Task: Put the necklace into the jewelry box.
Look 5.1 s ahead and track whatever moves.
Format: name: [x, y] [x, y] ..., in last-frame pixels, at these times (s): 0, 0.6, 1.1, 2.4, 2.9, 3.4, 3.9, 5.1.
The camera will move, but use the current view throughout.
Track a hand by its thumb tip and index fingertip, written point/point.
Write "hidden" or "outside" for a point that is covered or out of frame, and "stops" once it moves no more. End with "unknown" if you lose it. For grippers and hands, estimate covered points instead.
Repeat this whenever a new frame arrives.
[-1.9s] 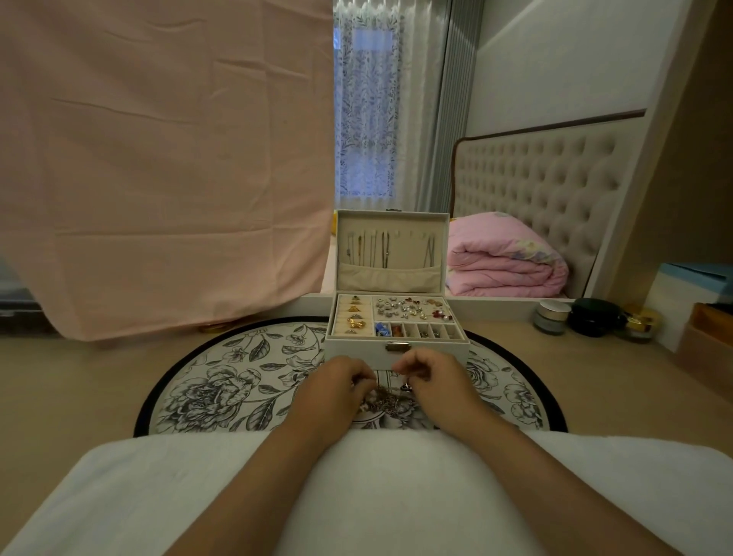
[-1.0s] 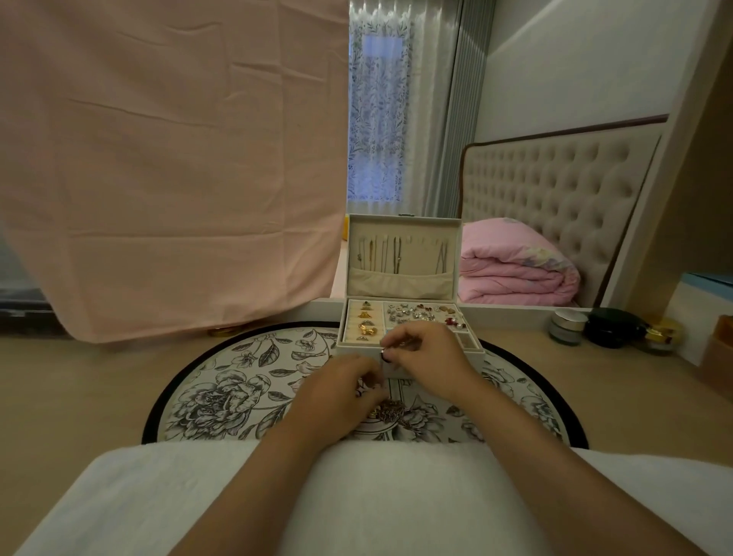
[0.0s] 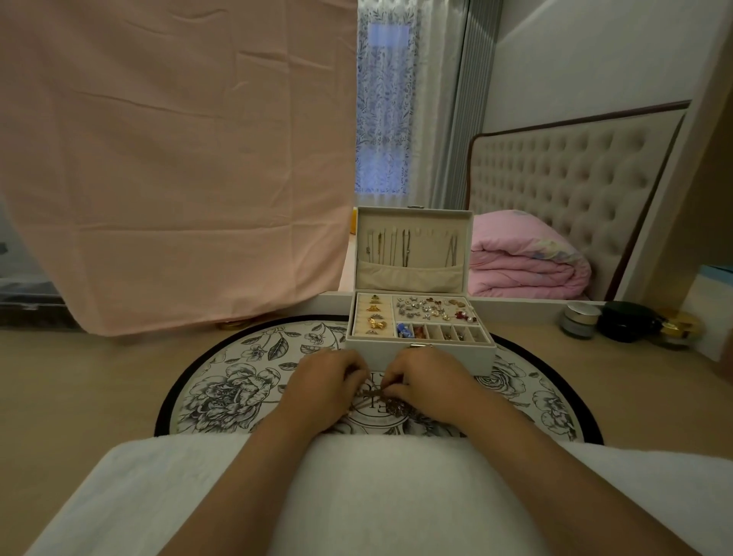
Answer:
tangled bunch of chain necklaces with pendants: [387, 401] [383, 385] [381, 377] [352, 388] [355, 394] [345, 384] [358, 391] [368, 389]
left hand: [366, 368]/[368, 373] [356, 366]/[322, 384] [290, 384]/[314, 384] [334, 391]/[335, 392] [354, 374]/[361, 384] [348, 362]/[355, 372] [351, 371]/[356, 390] [344, 361]/[352, 377]
right hand: [381, 385]/[377, 382] [404, 331]/[397, 341] [411, 344]/[409, 352] [364, 378]/[365, 384] [364, 373]/[359, 375] [353, 380]/[353, 372] [370, 360]/[362, 385] [362, 367]/[364, 381]

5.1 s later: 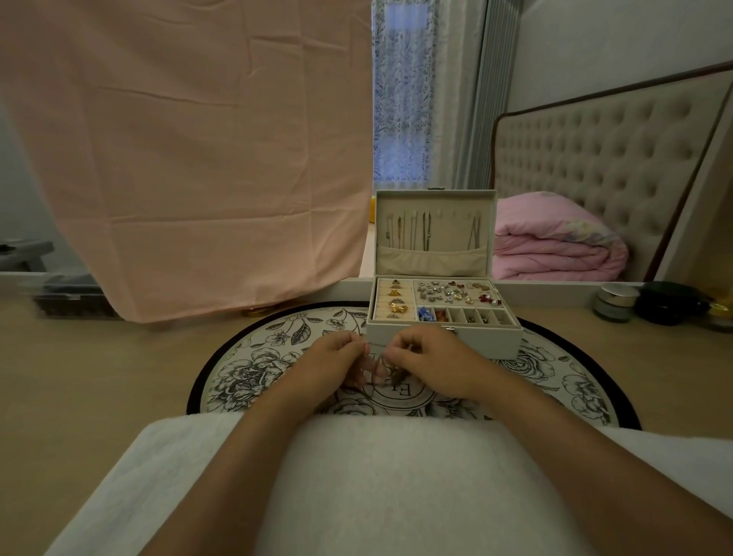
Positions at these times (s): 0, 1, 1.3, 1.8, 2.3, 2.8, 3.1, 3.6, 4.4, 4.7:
tangled bunch of chain necklaces with pendants: [389, 371] [394, 375] [395, 368] [393, 367] [396, 367] [398, 368] [400, 370] [403, 365] [405, 371] [400, 373]
left hand: [365, 344]/[373, 360] [342, 332]/[345, 344] [327, 344]/[332, 342] [330, 356]/[328, 330] [318, 364]/[320, 344] [384, 374]/[392, 360] [372, 370]/[368, 374] [355, 376]/[351, 387] [406, 371]/[399, 367] [402, 377]/[402, 365]
right hand: [383, 350]/[386, 364] [397, 381]/[420, 398] [463, 274]/[479, 299] [449, 309]/[445, 316] [409, 354]/[421, 328] [417, 367]/[423, 362] [429, 383]/[430, 382] [433, 327]/[437, 347] [414, 358]/[395, 350] [405, 369]/[392, 359]

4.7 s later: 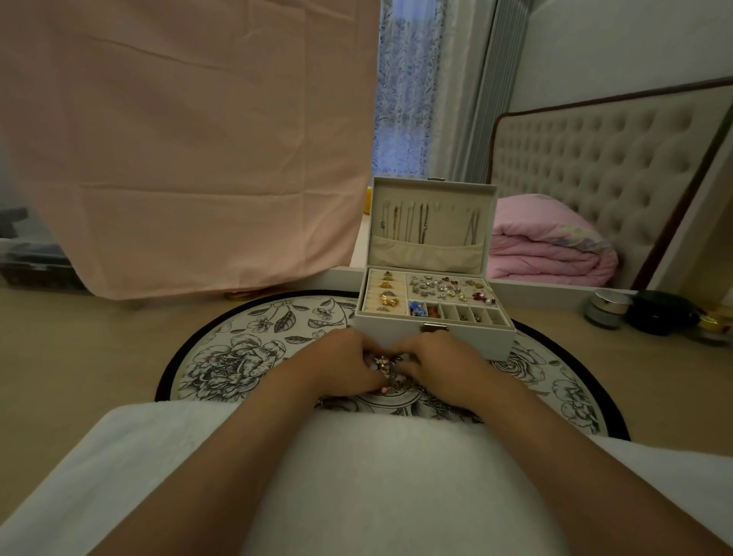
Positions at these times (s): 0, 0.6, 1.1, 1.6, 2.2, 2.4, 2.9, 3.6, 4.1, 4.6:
tangled bunch of chain necklaces with pendants: [386, 369] [395, 355] [380, 361] [387, 362] [384, 360] [383, 365] [376, 358] [381, 346] [375, 371] [372, 377]
left hand: [388, 373]/[389, 360] [363, 328]/[360, 331] [338, 331]/[353, 335] [385, 349]/[385, 329] [374, 344]/[390, 338] [377, 340]/[387, 337] [369, 335]/[376, 344] [364, 315]/[373, 314] [363, 311]/[373, 319] [366, 337]/[375, 345]
right hand: [392, 365]/[379, 353] [405, 317]/[404, 324] [406, 312]/[397, 320] [394, 312]/[390, 318] [391, 329]/[393, 323] [373, 343]/[384, 350] [396, 328]/[386, 341] [391, 325]/[390, 332] [379, 331]/[376, 344] [388, 332]/[382, 341]

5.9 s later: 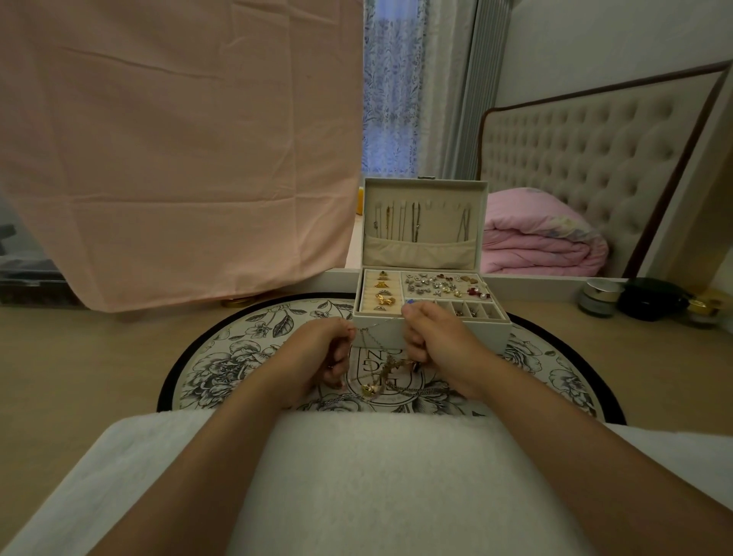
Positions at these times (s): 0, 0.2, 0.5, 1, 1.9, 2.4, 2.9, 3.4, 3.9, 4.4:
tangled bunch of chain necklaces with pendants: [381, 374] [390, 368] [393, 367] [380, 367] [388, 372] [387, 370] [387, 364] [384, 360] [401, 348] [384, 374]
left hand: [347, 332]/[351, 343] [336, 328]/[340, 336] [341, 323]/[342, 333] [313, 332]/[316, 334] [384, 369]/[382, 345] [369, 364]/[381, 357] [378, 340]/[386, 354] [339, 320]/[348, 334] [400, 360]/[410, 356] [389, 342]/[397, 345]
right hand: [402, 307]/[398, 324] [398, 313]/[403, 335] [401, 310]/[403, 349] [400, 356]/[380, 355] [402, 354]/[389, 356] [403, 375]/[406, 380] [409, 339]/[410, 350] [411, 338]/[408, 347] [415, 315]/[412, 335] [404, 352]/[404, 368]

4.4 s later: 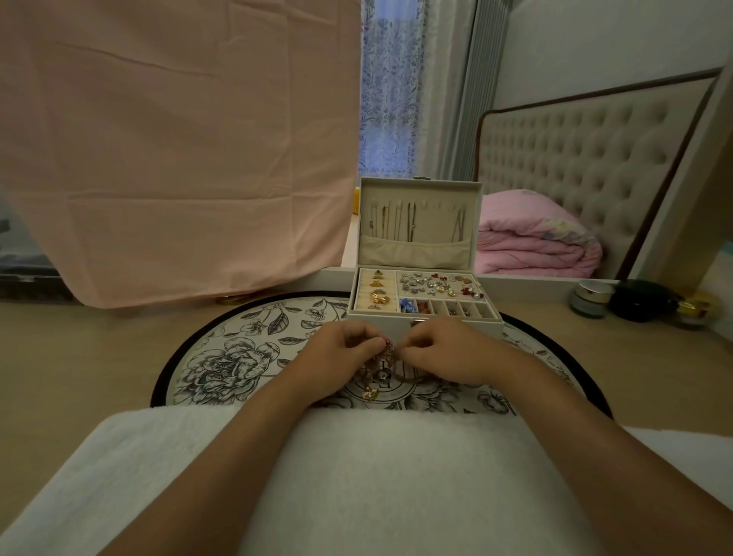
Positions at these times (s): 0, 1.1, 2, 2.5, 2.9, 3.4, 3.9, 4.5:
tangled bunch of chain necklaces with pendants: [377, 371] [372, 367] [373, 372] [356, 372] stops
left hand: [383, 339]/[390, 343] [331, 314]/[339, 329] [363, 319]/[371, 326] [383, 339]/[380, 344] [374, 324]/[373, 346] [361, 322]/[367, 338] [361, 310]/[369, 324] [354, 314]/[360, 332]
right hand: [397, 349]/[397, 366] [398, 330]/[391, 339] [393, 323]/[388, 329] [397, 327]/[389, 324] [387, 355]/[385, 351] [382, 371]/[372, 309] [401, 357]/[386, 349] [390, 347]/[383, 335]

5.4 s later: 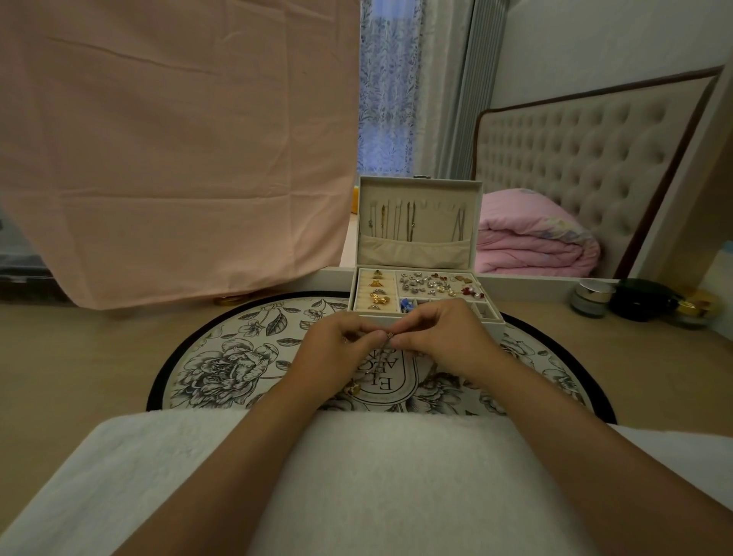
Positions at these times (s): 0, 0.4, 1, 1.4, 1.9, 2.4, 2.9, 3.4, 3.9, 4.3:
tangled bunch of chain necklaces with pendants: [357, 382] [362, 378] [381, 360] [365, 374] [361, 373] [362, 368] [390, 377] [396, 376] [388, 364] [378, 379]
left hand: [382, 333]/[389, 325] [389, 346]/[389, 346] [380, 353]/[380, 356] [381, 338]/[388, 334] [376, 336]/[380, 348] [365, 321]/[378, 332] [344, 308]/[367, 321] [371, 311]/[379, 333] [351, 294]/[351, 322] [345, 294]/[349, 313]
right hand: [391, 344]/[391, 331] [386, 351]/[387, 344] [387, 341]/[383, 345] [390, 330]/[388, 333] [380, 348]/[374, 351] [405, 360]/[406, 361] [396, 338]/[393, 354] [382, 327]/[380, 329] [404, 328]/[420, 326] [397, 305]/[398, 339]

